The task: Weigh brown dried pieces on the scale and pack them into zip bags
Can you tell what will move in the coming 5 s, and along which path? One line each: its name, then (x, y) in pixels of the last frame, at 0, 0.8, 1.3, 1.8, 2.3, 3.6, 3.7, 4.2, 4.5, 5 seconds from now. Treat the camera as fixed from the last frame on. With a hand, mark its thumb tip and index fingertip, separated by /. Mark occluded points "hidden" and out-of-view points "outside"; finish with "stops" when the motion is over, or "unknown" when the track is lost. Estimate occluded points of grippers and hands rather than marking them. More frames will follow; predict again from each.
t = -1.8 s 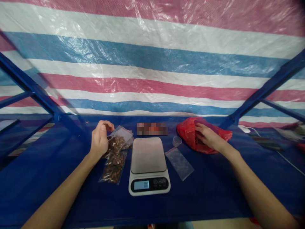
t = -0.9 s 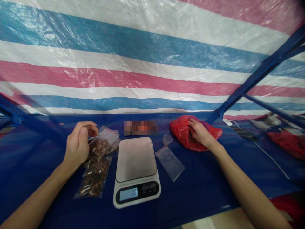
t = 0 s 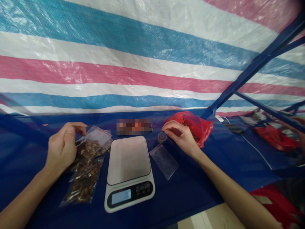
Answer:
left hand: (72, 127)/(85, 128) (74, 129)/(85, 131) (76, 129)/(85, 133) (75, 129)/(86, 131) (79, 129)/(89, 129) (79, 131)/(86, 139) stops
right hand: (164, 131)/(163, 131) (187, 137)/(180, 134) (183, 139)/(176, 136) (186, 130)/(181, 133) (164, 132)/(162, 134) (168, 156)/(167, 153) (170, 158)/(170, 158) (167, 138)/(162, 136) (167, 135)/(163, 134) (158, 142)/(152, 135)

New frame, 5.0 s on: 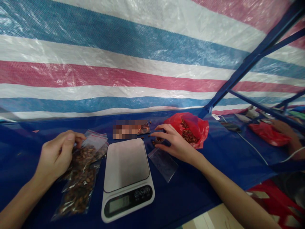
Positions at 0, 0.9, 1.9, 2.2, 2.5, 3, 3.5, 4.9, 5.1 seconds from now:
small clear plastic cup: (159, 139) hidden (156, 141) (154, 141) (152, 141) (152, 144) stops
portion of brown dried pieces: (159, 139) hidden (156, 142) (154, 141) (152, 142) (152, 145) stops
right hand: (156, 144)/(150, 137) (155, 139)/(153, 139) (157, 136)/(152, 135) (153, 136)/(148, 136) (152, 138)/(148, 138) (152, 137)/(149, 137) (151, 131)/(148, 133) (151, 123)/(150, 122) (157, 123)/(154, 125)

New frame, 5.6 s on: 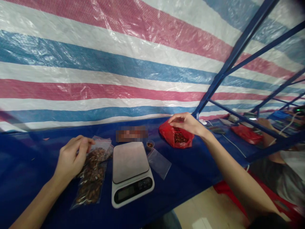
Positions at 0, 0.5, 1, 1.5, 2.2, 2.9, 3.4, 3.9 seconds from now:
right hand: (169, 124)/(168, 125) (179, 137)/(174, 136) (167, 133)/(164, 134) (153, 140)/(147, 140) (183, 136)/(178, 138) (149, 145)/(148, 147) (151, 142)/(147, 143) (174, 130)/(171, 130)

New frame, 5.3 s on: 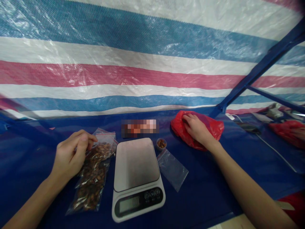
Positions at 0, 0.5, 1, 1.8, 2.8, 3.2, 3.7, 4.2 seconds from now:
right hand: (185, 122)/(180, 119) (194, 113)/(188, 114) (160, 141)/(157, 143) (163, 141)/(158, 135) (173, 138)/(170, 146) (187, 217)/outside (176, 199)/(175, 214) (159, 146)/(154, 130)

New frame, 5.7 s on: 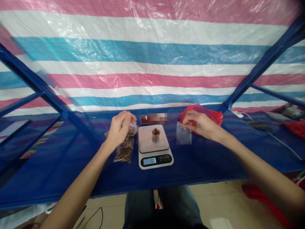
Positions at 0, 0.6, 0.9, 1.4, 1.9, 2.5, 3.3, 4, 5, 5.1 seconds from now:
small clear plastic cup: (156, 135) (156, 135) (156, 135) (156, 135) (156, 135) (158, 131) (151, 128) (151, 120) (172, 122) (172, 122)
clear zip bag: (184, 134) (152, 114) (150, 115) hidden hidden hidden (145, 131) (141, 127) (137, 128) (138, 126)
portion of brown dried pieces: (156, 132) (156, 132) (156, 132) (156, 132) (156, 132) (158, 130) (150, 127) (142, 127) (137, 132) (138, 130)
left hand: (131, 113)/(136, 122) (151, 109)/(156, 108) (152, 108)/(156, 107) (149, 112)/(154, 111) (141, 121)/(143, 118) (145, 126)/(147, 125) (143, 128)/(146, 126) (145, 126)/(146, 124) (138, 115)/(136, 123) (138, 115)/(135, 121)
right hand: (181, 125)/(185, 127) (153, 105)/(147, 107) (153, 109)/(147, 107) (158, 115)/(145, 121) (159, 134)/(159, 121) (158, 136)/(155, 128) (153, 133)/(154, 128) (155, 124)/(149, 117) (170, 125)/(174, 127) (170, 126)/(173, 128)

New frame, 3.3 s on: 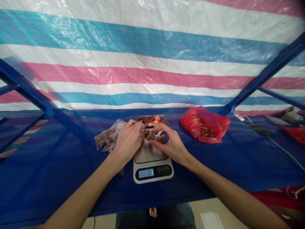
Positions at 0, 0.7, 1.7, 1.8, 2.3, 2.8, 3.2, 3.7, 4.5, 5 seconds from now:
small clear plastic cup: (150, 135) (150, 127) (172, 126) (173, 127) (175, 128) (178, 130) stops
clear zip bag: (142, 137) (138, 133) (131, 136) (133, 134) (144, 139) (152, 141) (151, 144) (157, 144) (156, 153) (148, 141)
portion of brown dried pieces: (148, 134) (138, 133) (133, 141) (134, 138) (144, 143) (152, 147) (151, 148) (158, 149) (156, 157) (144, 145)
left hand: (139, 134)/(143, 130) (142, 132)/(144, 130) (134, 120)/(131, 128) (134, 119)/(131, 125) (145, 125)/(143, 130) (147, 126)/(147, 135) (149, 127)/(147, 136) (152, 131)/(150, 139) (157, 138)/(153, 146) (143, 125)/(140, 129)
right hand: (151, 141)/(153, 135) (154, 132)/(147, 123) (170, 130)/(174, 132) (171, 131)/(173, 133) (165, 125)/(163, 133) (160, 126)/(160, 135) (159, 130)/(161, 139) (164, 129)/(166, 139) (155, 138)/(161, 148) (172, 125)/(165, 132)

